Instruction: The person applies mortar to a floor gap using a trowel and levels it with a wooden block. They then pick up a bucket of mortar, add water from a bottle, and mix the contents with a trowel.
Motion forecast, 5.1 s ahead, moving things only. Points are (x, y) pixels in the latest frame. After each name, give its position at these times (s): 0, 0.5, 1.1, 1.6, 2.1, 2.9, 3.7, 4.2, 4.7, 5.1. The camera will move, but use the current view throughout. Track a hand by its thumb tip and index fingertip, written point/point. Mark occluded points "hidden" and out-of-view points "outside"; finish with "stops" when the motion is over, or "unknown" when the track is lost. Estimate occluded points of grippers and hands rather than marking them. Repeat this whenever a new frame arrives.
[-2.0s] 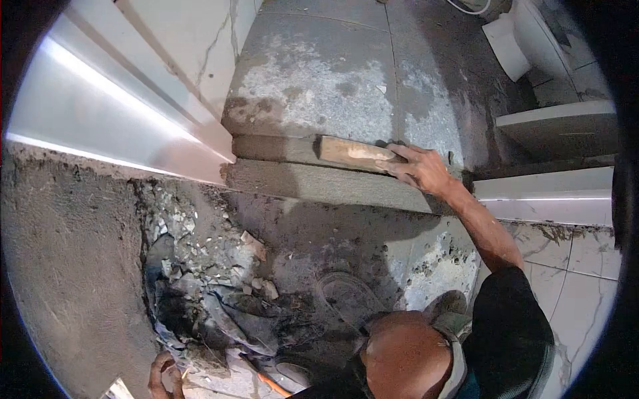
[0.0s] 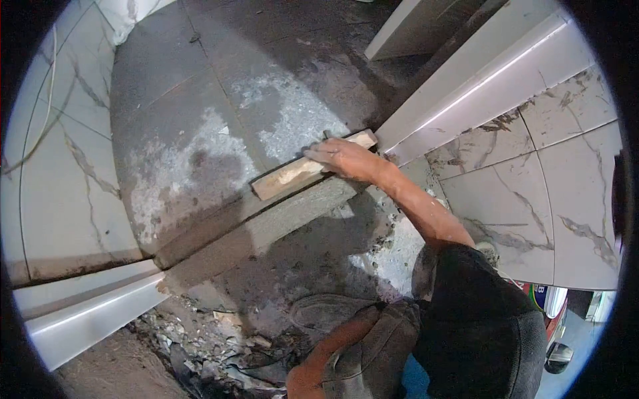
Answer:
wooden block: hidden hidden (271, 191) (273, 172) (271, 186) (282, 183) (290, 182) (313, 167) (270, 194) (304, 174)

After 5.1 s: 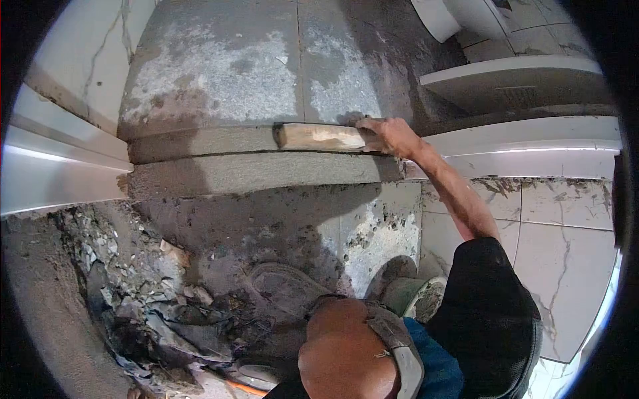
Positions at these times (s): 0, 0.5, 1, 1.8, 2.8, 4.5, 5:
wooden block: (341, 139) (341, 139) (313, 113) (340, 134) (338, 133) hidden hidden
right hand: (365, 148)/(359, 126) (366, 149)/(356, 126) (341, 134)/(336, 103) (359, 145)/(357, 122) (362, 144)/(356, 119) unknown

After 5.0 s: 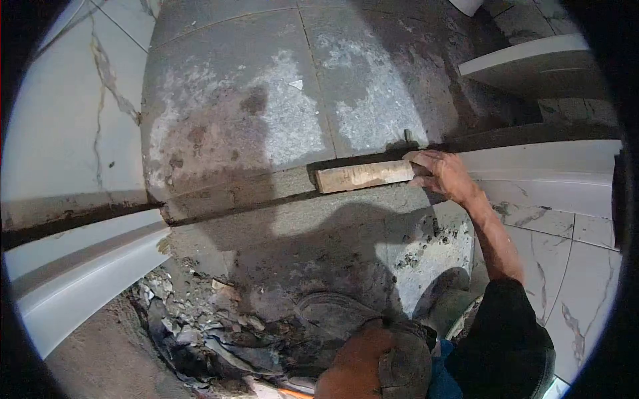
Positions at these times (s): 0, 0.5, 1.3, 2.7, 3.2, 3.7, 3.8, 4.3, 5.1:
wooden block: hidden (319, 183) (231, 200) hidden hidden (364, 160) (335, 162) (252, 284) (261, 272)

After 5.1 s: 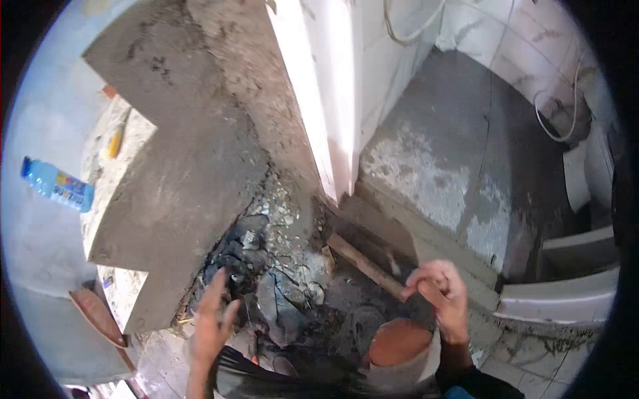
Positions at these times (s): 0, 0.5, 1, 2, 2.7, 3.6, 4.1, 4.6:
left hand: (239, 306)/(224, 276) (354, 170)/(307, 149) (315, 150)/(262, 118) (237, 247)/(231, 221) (214, 351)/(211, 324) unknown
right hand: (429, 282)/(420, 277) (396, 351)/(396, 341) (391, 348)/(392, 341) (352, 246)/(355, 243) outside/(423, 398) unknown

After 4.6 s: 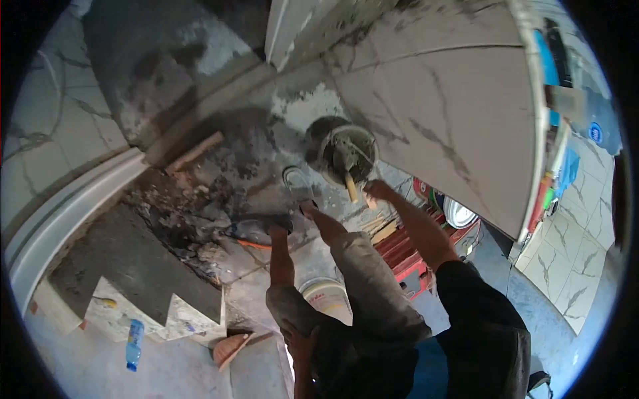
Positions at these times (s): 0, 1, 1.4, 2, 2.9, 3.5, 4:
mortar bucket: (345, 153) (347, 157) (332, 171) (304, 315) outside outside (216, 397)
trowel with wooden handle: (348, 178) (350, 180) (342, 191) (322, 289) outside (123, 343) (123, 343)
blue plastic water bottle: (134, 345) (134, 345) (134, 345) (134, 345) (134, 345) (134, 345) (120, 353)
blue bottle cap: (132, 367) (132, 367) (132, 367) (132, 367) (132, 367) (132, 367) (115, 367)
left hand: (319, 330)/(283, 321) (332, 174)/(323, 168) (315, 197)/(308, 189) (298, 340)/(285, 332) outside outside outside
right hand: (363, 189)/(368, 187) (355, 188)/(358, 184) (348, 202)/(348, 194) (337, 301)/(325, 292) outside (154, 369)/(123, 352) (128, 367)/(112, 357)

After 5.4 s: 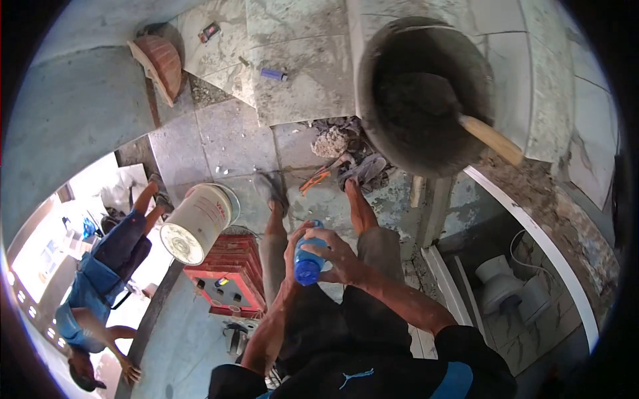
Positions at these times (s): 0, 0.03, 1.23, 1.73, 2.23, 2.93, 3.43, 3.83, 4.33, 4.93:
blue plastic water bottle: (310, 254) (303, 252) (217, 284) (194, 313) (173, 306) outside (465, 354) (469, 294) (446, 206) (460, 259)
blue bottle cap: (307, 271) (298, 265) (205, 304) (186, 335) (161, 327) outside outside hidden (196, 284) outside
left hand: (324, 252)/(304, 226) (320, 249)/(299, 224) (221, 281)/(205, 270) (202, 317)/(182, 307) (188, 317)/(170, 303) outside outside/(496, 398) unknown
right hand: (313, 273)/(309, 243) (308, 268)/(303, 239) (237, 261)/(253, 240) (154, 299)/(143, 290) (112, 317)/(101, 307) (319, 398)/(368, 381) (429, 353)/(482, 331) (444, 329)/(492, 301) (428, 252)/(471, 227) (428, 294)/(480, 258)

